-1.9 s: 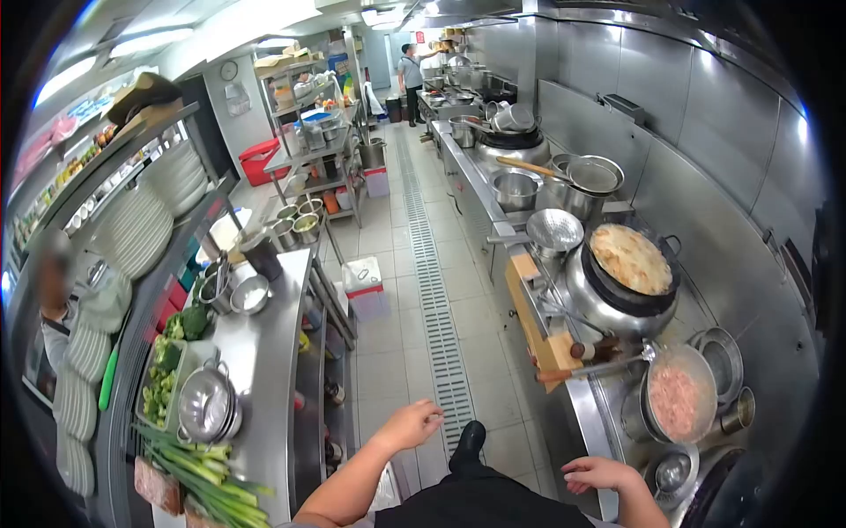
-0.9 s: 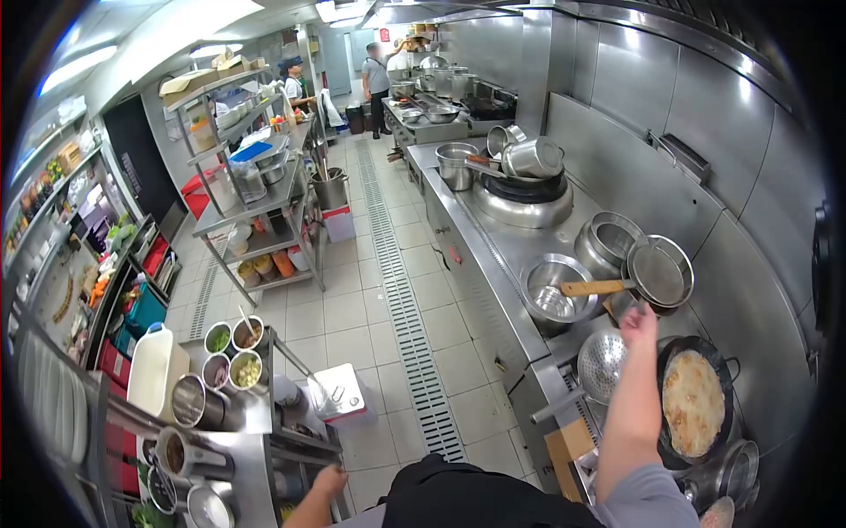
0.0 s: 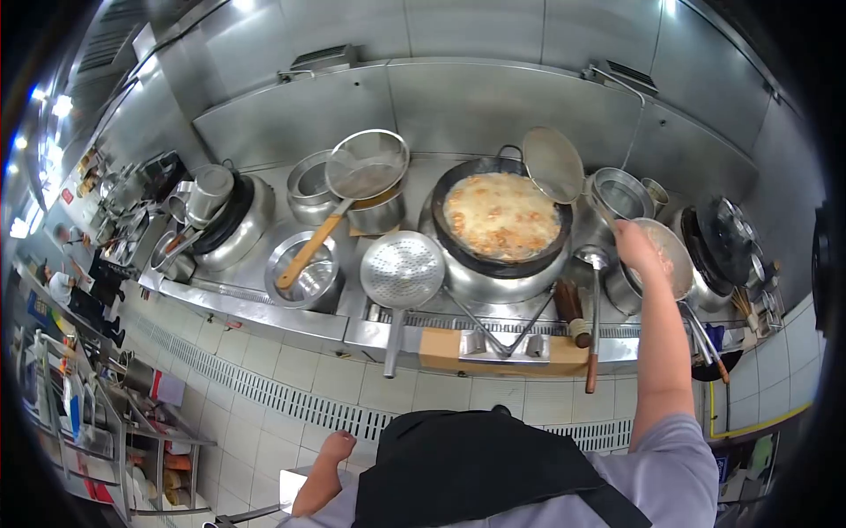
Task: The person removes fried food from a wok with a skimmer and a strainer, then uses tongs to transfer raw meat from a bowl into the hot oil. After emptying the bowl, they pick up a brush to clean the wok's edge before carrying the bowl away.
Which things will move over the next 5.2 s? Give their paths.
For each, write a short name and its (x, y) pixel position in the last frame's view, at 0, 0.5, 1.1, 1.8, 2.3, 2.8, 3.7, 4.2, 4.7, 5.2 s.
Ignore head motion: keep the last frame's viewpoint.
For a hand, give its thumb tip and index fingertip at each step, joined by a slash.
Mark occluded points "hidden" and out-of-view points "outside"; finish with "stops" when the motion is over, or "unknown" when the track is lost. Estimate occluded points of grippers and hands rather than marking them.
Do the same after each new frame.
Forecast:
wire mesh skimmer with metal handle: (553, 166) (537, 197) (528, 203) (543, 186) (536, 148) (567, 147) (516, 218) (551, 204) (553, 163) (538, 154)
perforated steel strainer ladle: (402, 271) (402, 271) (399, 269) (394, 251) (491, 180) (491, 192) (429, 176) (427, 205) (511, 194) (513, 200)
pile of golden fried meat: (501, 216) (501, 216) (492, 209) (535, 182) (513, 164) (492, 184) (427, 171) (426, 202) (515, 186) (516, 192)
left hand: (353, 438)/(350, 438) (378, 447)/(380, 450) (369, 350)/(384, 361) (372, 357)/(375, 352) (501, 246)/(495, 250) (487, 264)/(488, 265) (425, 260)/(423, 259) (424, 284)/(421, 284) (519, 249)/(516, 251) (513, 255)/(507, 257)
right hand: (618, 231)/(616, 227) (579, 255)/(578, 252) (578, 270)/(574, 265) (596, 268)/(591, 261) (578, 275)/(581, 252) (625, 242)/(624, 221) (564, 271)/(562, 270) (608, 279)/(601, 271) (588, 267)/(593, 256) (592, 276)/(592, 257)

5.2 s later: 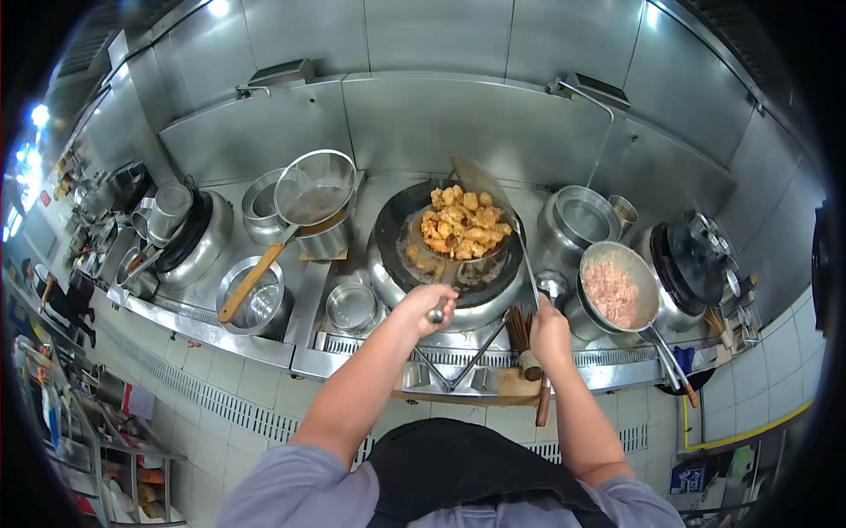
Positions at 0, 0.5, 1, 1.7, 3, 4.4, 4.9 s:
wire mesh skimmer with metal handle: (482, 185) (479, 183) (465, 201) (497, 204) (490, 224) (452, 221) (476, 232)
perforated steel strainer ladle: (463, 228) (453, 235) (454, 243) (411, 192) (381, 199) (375, 198) (365, 201)
pile of golden fried meat: (464, 222) (457, 228) (460, 238) (419, 183) (387, 188) (381, 188) (371, 190)
small batch of golden fried meat: hidden hidden hidden (474, 247) (488, 221) (455, 218) (475, 230)
left hand: (454, 292)/(448, 295) (432, 310)/(431, 310) (427, 319)/(425, 320) (379, 282)/(384, 278) (361, 296)/(365, 291) (360, 297)/(365, 293) (352, 301)/(357, 297)
right hand: (540, 314)/(541, 294) (565, 300)/(561, 279) (578, 292)/(569, 271) (569, 252)/(566, 252) (568, 273)/(568, 271) (516, 283)/(518, 283) (547, 280)/(550, 280)

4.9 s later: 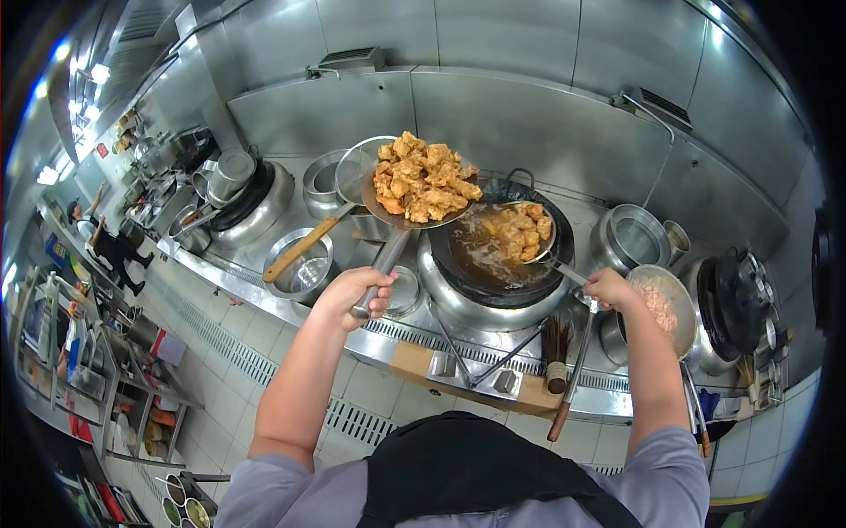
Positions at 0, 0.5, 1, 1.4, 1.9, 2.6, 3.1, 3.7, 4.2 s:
wire mesh skimmer with metal handle: (525, 235) (487, 227) (488, 226) (498, 218) (389, 163) (375, 176) stops
perforated steel strainer ladle: (418, 187) (400, 205) (381, 260) (376, 286) (387, 288) (391, 283) stops
metal tongs: (476, 360) (476, 360) (476, 360) (476, 360) (476, 360) (476, 360) (476, 360) (532, 362) (626, 370)
pile of golden fried meat: (424, 178) (407, 194) (387, 252) (382, 279) (390, 281) (394, 276) stops
small batch of golden fried meat: (522, 231) (487, 224) (488, 223) (496, 214) (387, 160) (375, 174) stops
left hand: (387, 277)/(393, 275) (371, 299)/(377, 294) (354, 348)/(360, 344) (353, 362)/(358, 359) (358, 356)/(361, 354) (354, 345)/(359, 350) (462, 369)/(469, 390) (506, 394)/(515, 403) (499, 427)/(492, 429)
right hand: (585, 292)/(588, 293) (543, 303)/(544, 303) (539, 305)/(541, 308) (544, 297)/(546, 297) (405, 225)/(411, 228) (392, 237)/(394, 249) (488, 393)/(487, 401) (536, 386)/(512, 400) (638, 393)/(629, 402)

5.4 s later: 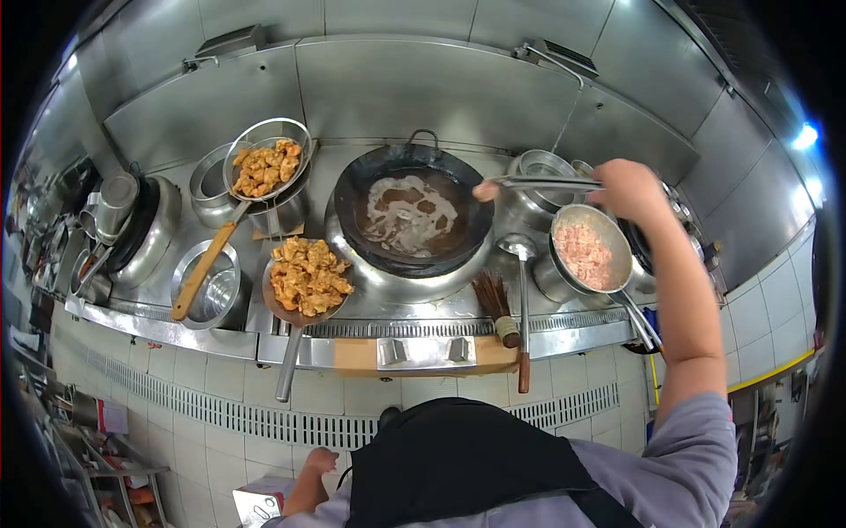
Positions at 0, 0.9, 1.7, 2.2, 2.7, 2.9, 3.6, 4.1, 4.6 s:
metal tongs: (543, 183) (606, 254) (623, 243) (625, 238) (614, 201) (529, 194) (603, 254) (627, 205) (604, 240)
piece of raw meat: (485, 191) (419, 211) (419, 211) (419, 211) (419, 211) (419, 211) hidden hidden hidden
piece of raw meat: hidden hidden hidden hidden (575, 191) (488, 198) hidden hidden hidden
left hand: (337, 460)/(330, 463) (427, 389)/(426, 394) (433, 378)/(437, 379) (355, 447)/(358, 449) (336, 452)/(339, 454) (337, 459)/(339, 462) (364, 475)/(359, 473) (360, 434)/(360, 436) (371, 481)/(365, 482)
right hand: (597, 199)/(604, 186) (646, 262)/(647, 260) (656, 253)/(661, 247) (661, 245)/(663, 241) (657, 215)/(662, 204) (584, 204)/(590, 193) (643, 256)/(644, 247) (669, 220)/(673, 213) (645, 239)/(645, 238)

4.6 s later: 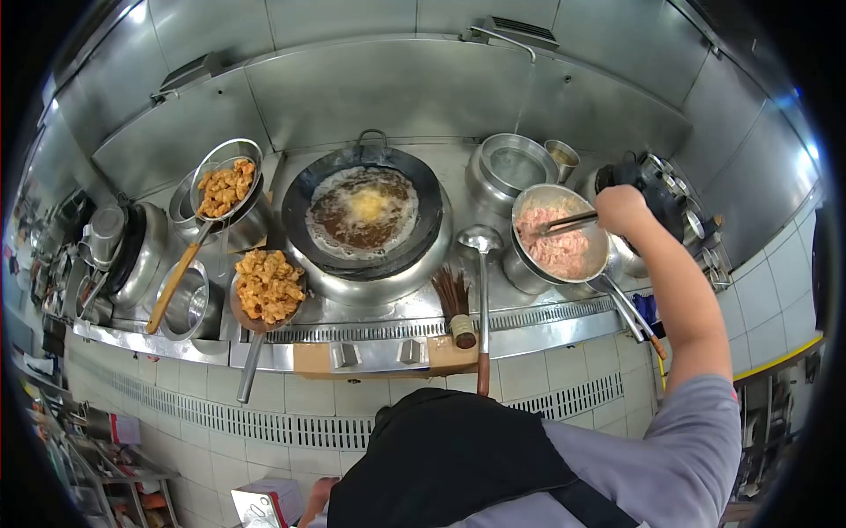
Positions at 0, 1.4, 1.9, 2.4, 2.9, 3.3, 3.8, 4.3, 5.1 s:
metal tongs: (564, 224) (521, 143) (460, 143) (562, 238) (572, 243) (593, 202) (575, 244) (559, 166) (556, 198)
piece of raw meat: hidden hidden hidden hidden hidden hidden hidden (481, 176) (339, 228)
left hand: (341, 481)/(336, 481) (322, 455)/(324, 457) (333, 475)/(335, 478) (332, 450)/(331, 450) (337, 456)/(336, 458) (336, 457)/(335, 456) (337, 464)/(334, 461) (332, 457)/(332, 463) (345, 481)/(345, 479)
right hand: (609, 220)/(611, 219) (581, 159)/(590, 149) (499, 162)/(511, 158) (606, 239)/(605, 237) (613, 245)/(613, 243) (637, 211)/(642, 204) (615, 240)/(618, 236) (620, 182)/(629, 169) (604, 205)/(605, 190)

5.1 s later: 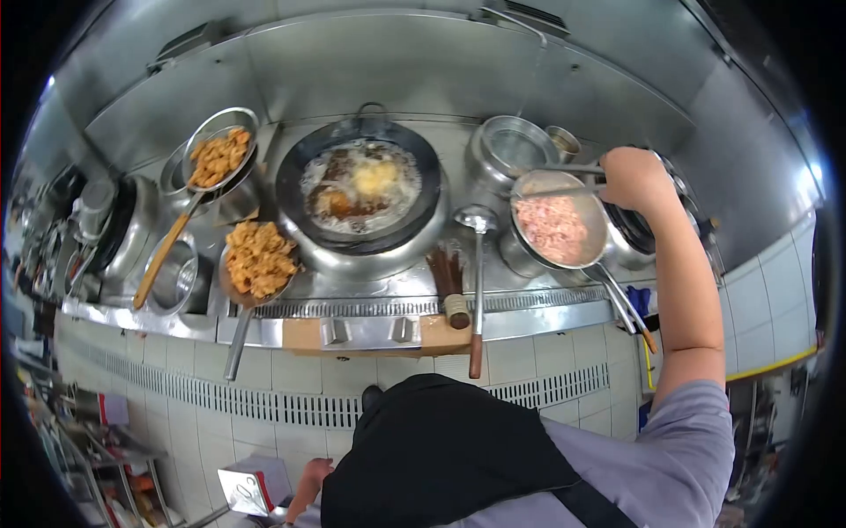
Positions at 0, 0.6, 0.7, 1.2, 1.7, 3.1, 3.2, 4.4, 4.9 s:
metal tongs: (563, 181) (595, 207) (585, 185) (373, 123) (409, 101) (602, 118) (566, 95) (590, 206) (610, 171)
piece of raw meat: hidden hidden (536, 192) (330, 158) hidden hidden hidden hidden hidden
piece of raw meat: hidden hidden hidden hidden hidden (552, 138) (511, 114) hidden hidden
left hand: (332, 462)/(332, 459) (322, 411)/(324, 415) (324, 423)/(324, 426) (326, 458)/(329, 460) (337, 483)/(337, 484) (326, 439)/(325, 439) (322, 440)/(322, 442) (317, 420)/(316, 419) (327, 441)/(325, 437)
right hand: (612, 192)/(612, 177) (645, 213)/(647, 209) (632, 194)/(638, 185) (421, 111)/(430, 101) (455, 100)/(453, 98) (653, 138)/(660, 131) (617, 114)/(626, 107) (618, 212)/(618, 213) (651, 184)/(655, 182)

